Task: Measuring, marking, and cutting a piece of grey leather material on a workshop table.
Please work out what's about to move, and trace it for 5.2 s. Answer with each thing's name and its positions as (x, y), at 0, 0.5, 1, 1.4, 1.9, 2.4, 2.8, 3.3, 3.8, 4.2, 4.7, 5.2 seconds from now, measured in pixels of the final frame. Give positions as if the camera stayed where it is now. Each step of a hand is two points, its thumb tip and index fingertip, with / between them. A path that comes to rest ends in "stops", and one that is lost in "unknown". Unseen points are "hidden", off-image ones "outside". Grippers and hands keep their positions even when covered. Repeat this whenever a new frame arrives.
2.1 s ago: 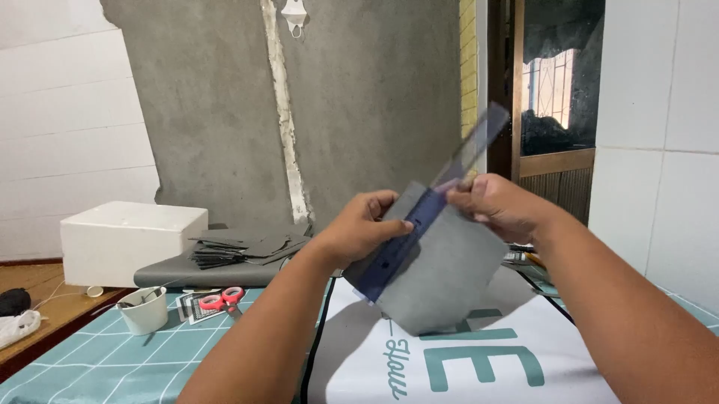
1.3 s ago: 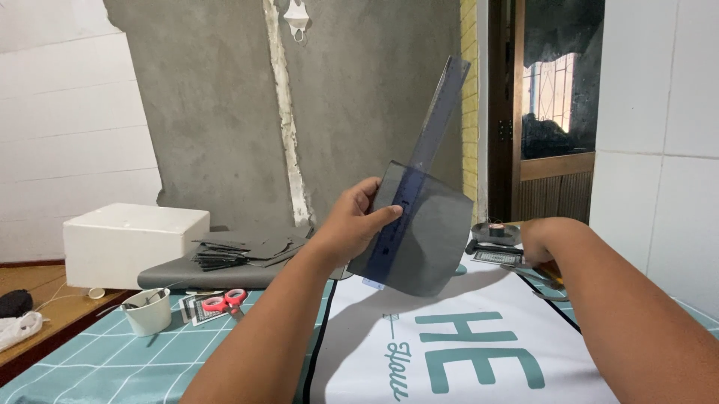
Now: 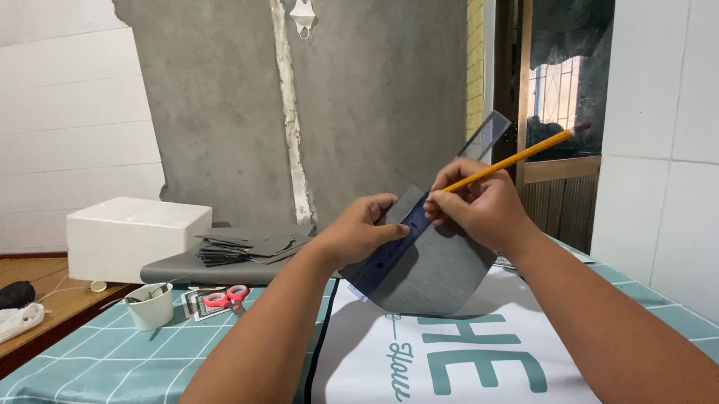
grey leather piece: (425, 258) (424, 259) (424, 260) (423, 259) (422, 258) (422, 258) (422, 258) (422, 258) (423, 249) (427, 249) (409, 300) (411, 317)
blue transparent ruler: (427, 208) (430, 211) (429, 211) (429, 212) (429, 211) (429, 211) (429, 213) (430, 211) (428, 204) (436, 204) (544, 161) (447, 291)
yellow pencil: (508, 162) (491, 173) (486, 176) (484, 175) (483, 173) (484, 173) (482, 175) (485, 171) (565, 175) (544, 178) (621, 181) (488, 227)
left hand: (412, 233)/(416, 221) (411, 234)/(417, 224) (414, 236)/(420, 224) (408, 235)/(416, 222) (411, 233)/(420, 217) (412, 231)/(425, 214) (415, 233)/(427, 214) (415, 230)/(426, 208) (411, 231)/(414, 210) (419, 234)/(420, 213) (400, 261)/(386, 271) (370, 247)/(370, 241)
right hand: (432, 196)/(430, 194) (425, 207)/(424, 201) (424, 205)/(421, 202) (424, 206)/(422, 205) (424, 204)/(421, 202) (422, 203)/(420, 203) (423, 203)/(423, 203) (424, 203)/(425, 201) (495, 147)/(482, 147) (455, 170)/(463, 170) (545, 153)/(558, 153) (447, 278)/(438, 266)

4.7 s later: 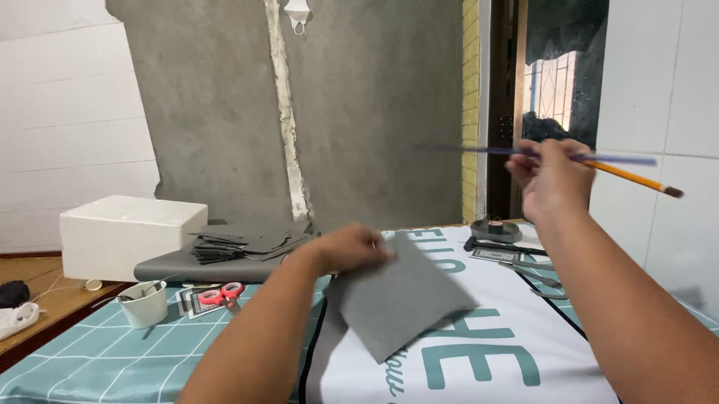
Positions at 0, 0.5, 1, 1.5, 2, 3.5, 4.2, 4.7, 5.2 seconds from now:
grey leather piece: (401, 294) (404, 311) (408, 311) (416, 304) stops
blue transparent ruler: (537, 154) (439, 284) (454, 317) (448, 315) (438, 309) (445, 306) stops
yellow pencil: (612, 171) (479, 220) (464, 266) (469, 221) (462, 218) (454, 224) (454, 224) (453, 226) (466, 233)
left hand: (393, 255)/(379, 265) (363, 241)/(363, 236) (411, 303)/(422, 281) (433, 296)/(427, 273) (435, 297)/(426, 268) (442, 302)/(428, 270) (449, 302)/(428, 272) stops
right hand: (538, 145)/(551, 145) (439, 272)/(431, 259) (445, 291)/(442, 264) (438, 226)/(451, 246) (431, 249)/(436, 257) (436, 260)/(436, 266) (436, 261)/(436, 265) (437, 259)/(436, 266) (441, 245)/(443, 253)

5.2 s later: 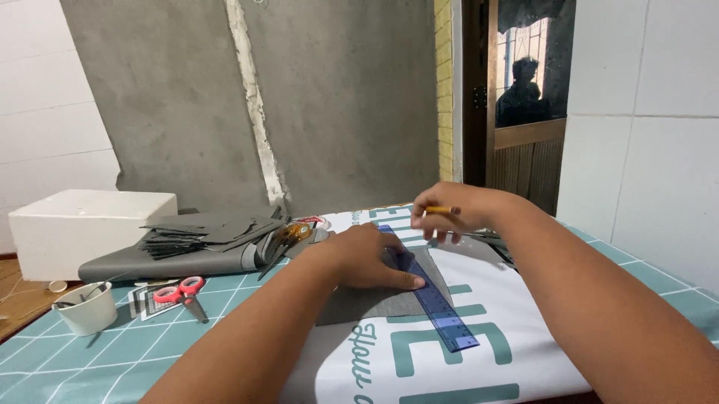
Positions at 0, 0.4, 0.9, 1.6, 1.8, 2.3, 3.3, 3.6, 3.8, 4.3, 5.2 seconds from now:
grey leather piece: (382, 293) (382, 293) (382, 293) (382, 293) (382, 293) (382, 293) (382, 293) (382, 293) (383, 287) (382, 271) (360, 171)
blue transparent ruler: (425, 286) (425, 286) (425, 286) (425, 286) (425, 286) (425, 286) (446, 265) (451, 241) (443, 160) (449, 139) (439, 155)
yellow pencil: (438, 210) (436, 227) (435, 226) (437, 219) (438, 214) (439, 213) (422, 235) (422, 212) (471, 153) (479, 146) (466, 160)
left hand: (421, 281)/(399, 250) (420, 282)/(401, 253) (421, 282)/(400, 252) (352, 193)/(353, 203) (302, 213)/(306, 220) (302, 250)/(304, 250) (336, 283)/(334, 252) (334, 284)/(336, 254) (336, 283)/(337, 255) (348, 260)/(352, 239) (327, 176)/(318, 171)
right hand: (413, 223)/(416, 231) (424, 245)/(421, 242) (425, 242)/(421, 242) (420, 235)/(421, 240) (421, 230)/(420, 241) (422, 230)/(420, 242) (416, 260)/(428, 249) (421, 232)/(427, 234) (440, 149)/(435, 147) (447, 132)/(443, 127) (407, 172)/(429, 163)

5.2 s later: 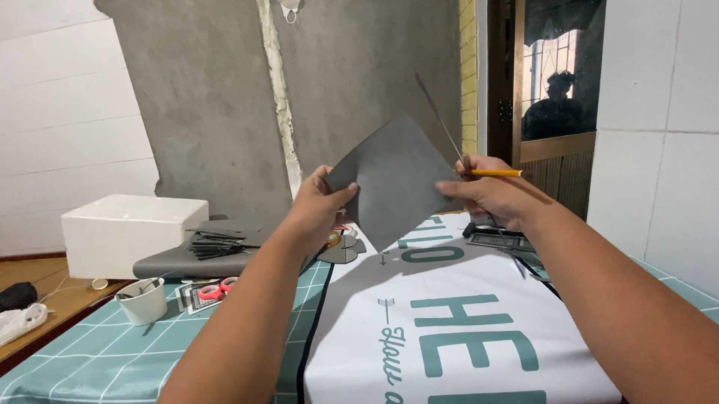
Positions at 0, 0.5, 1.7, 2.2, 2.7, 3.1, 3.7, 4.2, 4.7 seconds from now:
grey leather piece: (393, 182) (408, 219) (393, 204) (339, 173) (398, 186) (399, 184) (406, 187) stops
blue transparent ruler: (466, 168) (471, 165) (461, 176) (390, 128) (456, 143) (460, 141) (467, 137) stops
yellow pencil: (492, 173) (497, 172) (453, 185) (483, 179) (522, 169) (526, 169) (536, 168) stops
left hand: (358, 186)/(349, 182) (315, 148)/(397, 181) (358, 169)/(369, 160) (303, 159)/(305, 148) (341, 154)/(348, 152) (345, 155)/(343, 147) (357, 157)/(352, 145) stops
right hand: (435, 183)/(455, 176) (433, 174)/(459, 156) (420, 188)/(444, 158) (444, 151)/(443, 178) (452, 148)/(455, 149) (454, 146)/(455, 140) (466, 139)/(462, 146) stops

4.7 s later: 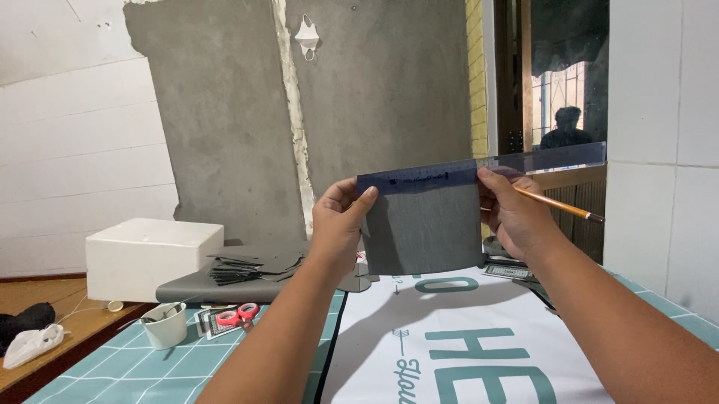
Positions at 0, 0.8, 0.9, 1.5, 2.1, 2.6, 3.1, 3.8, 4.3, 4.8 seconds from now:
grey leather piece: (421, 219) (420, 222) (420, 222) (421, 217) (427, 222) (428, 223) (434, 238) (426, 262) (353, 185) (431, 200)
blue transparent ruler: (481, 169) (481, 172) (482, 173) (485, 170) (487, 168) (487, 168) (482, 174) (473, 191) (457, 166) (487, 168)
yellow pencil: (549, 201) (546, 201) (548, 203) (549, 203) (561, 203) (562, 202) (561, 201) (549, 200) (524, 186) (546, 190)
left hand: (376, 188)/(368, 178) (376, 186)/(370, 176) (376, 187)/(369, 177) (376, 189)/(370, 181) (378, 189)/(372, 181) (379, 191)/(374, 181) (379, 203)/(376, 197) (405, 220)/(404, 224) (351, 181)/(352, 179) (351, 181)/(361, 176)
right hand: (480, 167)/(474, 178) (478, 176)/(478, 177) (480, 173)/(478, 175) (482, 172)/(481, 167) (488, 171)/(486, 168) (490, 169)/(487, 168) (489, 173)/(487, 176) (474, 182)/(477, 185) (470, 161)/(464, 181) (485, 170)/(489, 173)

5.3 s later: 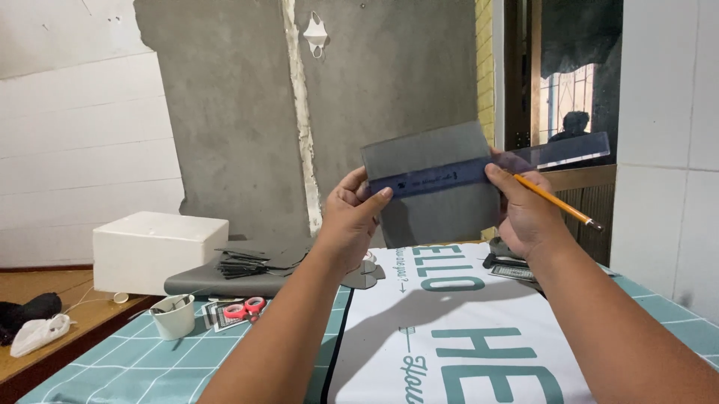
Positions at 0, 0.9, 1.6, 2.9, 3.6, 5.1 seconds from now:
grey leather piece: (431, 186) (434, 205) (435, 200) (437, 202) (429, 202) (426, 201)
right hand: (487, 166)/(488, 150) (499, 171)/(498, 167) (481, 166)/(495, 159) (493, 167)/(500, 155) (493, 167)/(496, 158) (489, 167)/(492, 156)

